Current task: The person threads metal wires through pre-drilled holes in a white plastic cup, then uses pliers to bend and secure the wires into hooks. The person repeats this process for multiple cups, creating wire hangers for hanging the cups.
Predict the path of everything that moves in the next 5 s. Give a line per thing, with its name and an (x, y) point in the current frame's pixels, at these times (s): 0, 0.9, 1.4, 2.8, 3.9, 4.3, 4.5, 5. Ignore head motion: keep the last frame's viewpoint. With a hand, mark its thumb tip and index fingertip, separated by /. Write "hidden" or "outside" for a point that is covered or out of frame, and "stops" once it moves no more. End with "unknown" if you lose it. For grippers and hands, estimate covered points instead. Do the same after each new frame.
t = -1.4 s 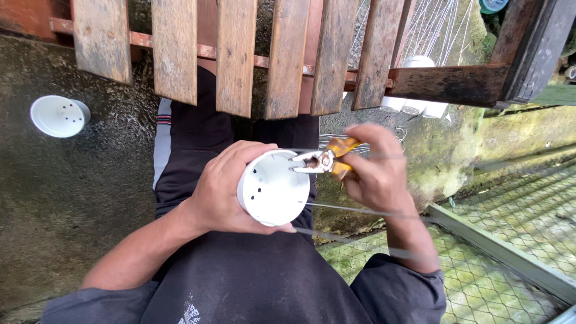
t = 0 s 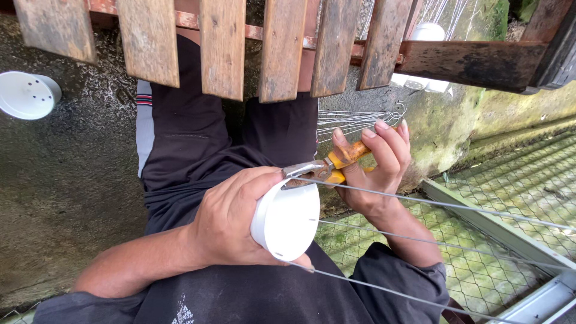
yellow-handled pliers: (329, 167) (329, 175) (331, 175) (323, 175) (329, 177) stops
three-strand wire hanger: (432, 241) (433, 254) (430, 256) (424, 251) (423, 263) (422, 267) (422, 267) (422, 272)
left hand: (306, 275)/(277, 175) (302, 291)/(278, 184) (303, 294)/(278, 185) (297, 285)/(273, 181) (295, 288)/(275, 185) (294, 291)/(275, 188) stops
right hand: (330, 149)/(337, 134) (327, 151)/(331, 140) (333, 149)/(332, 143) (320, 152)/(325, 144) (324, 157)/(327, 143) (323, 156)/(327, 145) (322, 160)/(326, 146) (322, 163)/(330, 151)

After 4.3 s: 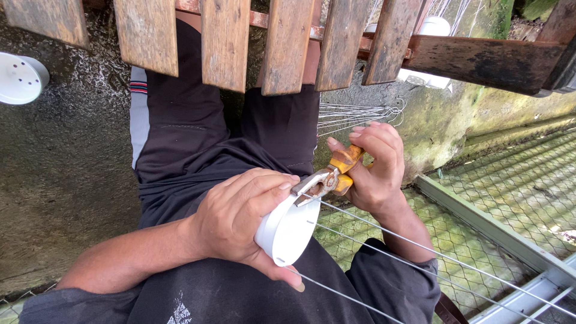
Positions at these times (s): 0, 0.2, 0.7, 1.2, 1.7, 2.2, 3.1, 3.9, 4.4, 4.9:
right hand: (327, 154)/(333, 142) (327, 158)/(332, 143) (326, 160)/(335, 149) (328, 165)/(341, 152) (326, 159)/(338, 143) (325, 161)/(337, 149) (332, 151)/(341, 144) (327, 158)/(342, 150) (330, 160)/(345, 156) (330, 162)/(345, 156)

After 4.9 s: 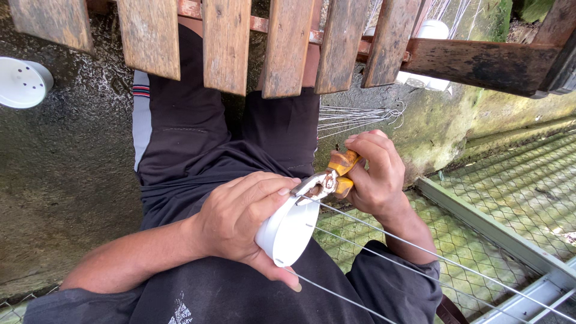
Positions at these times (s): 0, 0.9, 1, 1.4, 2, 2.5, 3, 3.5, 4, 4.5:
white plastic cup: (288, 229) (272, 178) (268, 178) (272, 176) (278, 185) (280, 215) (283, 224) (283, 198) (257, 147) (248, 137)
yellow-handled pliers: (332, 179) (347, 102) (344, 103) (350, 107) (333, 128) (335, 166) (339, 177) (333, 154) (345, 32) (344, 10)
three-strand wire hanger: (432, 276) (377, 121) (382, 70) (388, 71) (388, 225) (403, 279) (398, 282) (385, 242) (322, 9) outside
left hand: (296, 294)/(282, 194) (225, 202)/(274, 148) (213, 200)/(267, 148) (207, 187)/(268, 149) (271, 250)/(279, 140) (283, 272)/(284, 175) (285, 278)/(283, 191) (283, 257)/(281, 157) (221, 207)/(265, 97) (167, 149)/(263, 91)
right hand: (329, 162)/(344, 156) (305, 133)/(302, 126) (297, 133)/(296, 127) (299, 133)/(299, 128) (315, 140)/(313, 128) (327, 149)/(339, 145) (334, 154)/(342, 145) (328, 153)/(345, 140) (331, 57)/(363, 45) (327, 38)/(362, 36)

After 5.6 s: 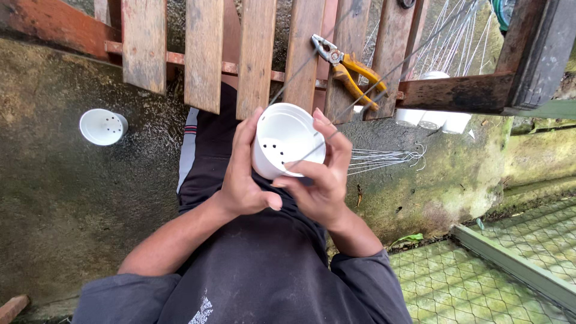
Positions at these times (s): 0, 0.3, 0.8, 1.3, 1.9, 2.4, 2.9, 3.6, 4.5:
white plastic cup: (288, 141) (280, 142) (281, 140) (282, 138) (276, 157) (283, 178) (287, 184) (286, 204) (293, 210)
yellow-handled pliers: (344, 67) (344, 67) (344, 67) (344, 67) (344, 67) (358, 65) (348, 137) (331, 160) (338, 165)
three-strand wire hanger: (369, 54) (313, 75) (314, 70) (326, 57) (381, 152) (443, 194) (430, 201) (413, 227) (423, 235)
left hand: (279, 206)/(255, 115) (290, 197)/(261, 110) (289, 184)/(262, 114) (286, 189)/(261, 103) (291, 195)/(265, 125) (299, 201)/(275, 141) (301, 210)/(281, 148) (298, 232)/(280, 167) (302, 246)/(289, 171)
right hand: (272, 183)/(289, 165) (278, 186)/(308, 151) (288, 176)/(319, 122) (285, 175)/(322, 123) (352, 97)/(378, 67) (359, 88)/(381, 72) (349, 140)/(354, 136) (344, 149)/(355, 151) (342, 159)/(359, 154)

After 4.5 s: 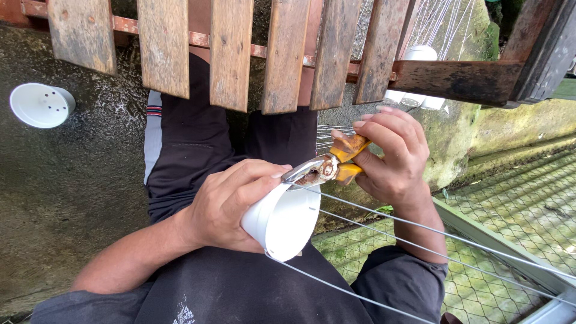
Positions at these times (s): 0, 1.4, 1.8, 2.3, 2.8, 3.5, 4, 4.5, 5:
white plastic cup: (283, 219) (263, 143) (185, 129) (223, 108) (239, 126) (256, 192) (275, 201) (281, 199) (251, 185)
yellow-handled pliers: (332, 165) (346, 35) (331, 15) (337, 17) stops
three-strand wire hanger: (428, 250) (382, 94) outside outside outside (353, 92) (363, 141) (386, 139) (337, 149)
left hand: (292, 254)/(278, 178) (258, 220)/(252, 104) (93, 180)/(267, 135) (240, 168)/(272, 98) (272, 207)/(237, 148) (486, 323)/(532, 301) outside outside outside
right hand: (334, 153)/(353, 148) (337, 65)/(357, 54) (324, 46)/(349, 40) (332, 208)/(349, 90) (393, 130)/(352, 144) (355, 239)/(321, 232) outside outside outside

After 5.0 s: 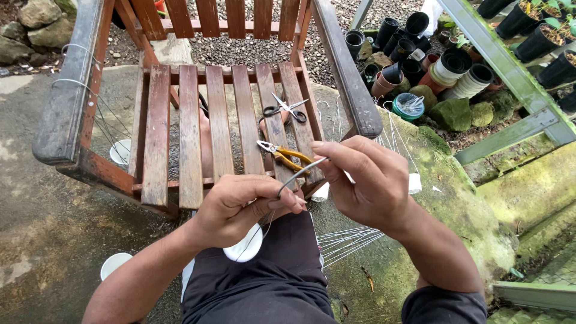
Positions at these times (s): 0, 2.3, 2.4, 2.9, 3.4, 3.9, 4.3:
white plastic cup: (243, 243) (62, 121) (60, 120) (96, 122) (126, 124) hidden hidden
three-strand wire hanger: (279, 193) (76, 54) (74, 53) (84, 40) (93, 68) hidden hidden
right hand: (316, 157)/(319, 142) (270, 215)/(271, 214) (270, 216)/(270, 214) (270, 214)/(270, 213) (267, 208)/(268, 205) (256, 211)/(257, 210) (251, 215)/(252, 215)

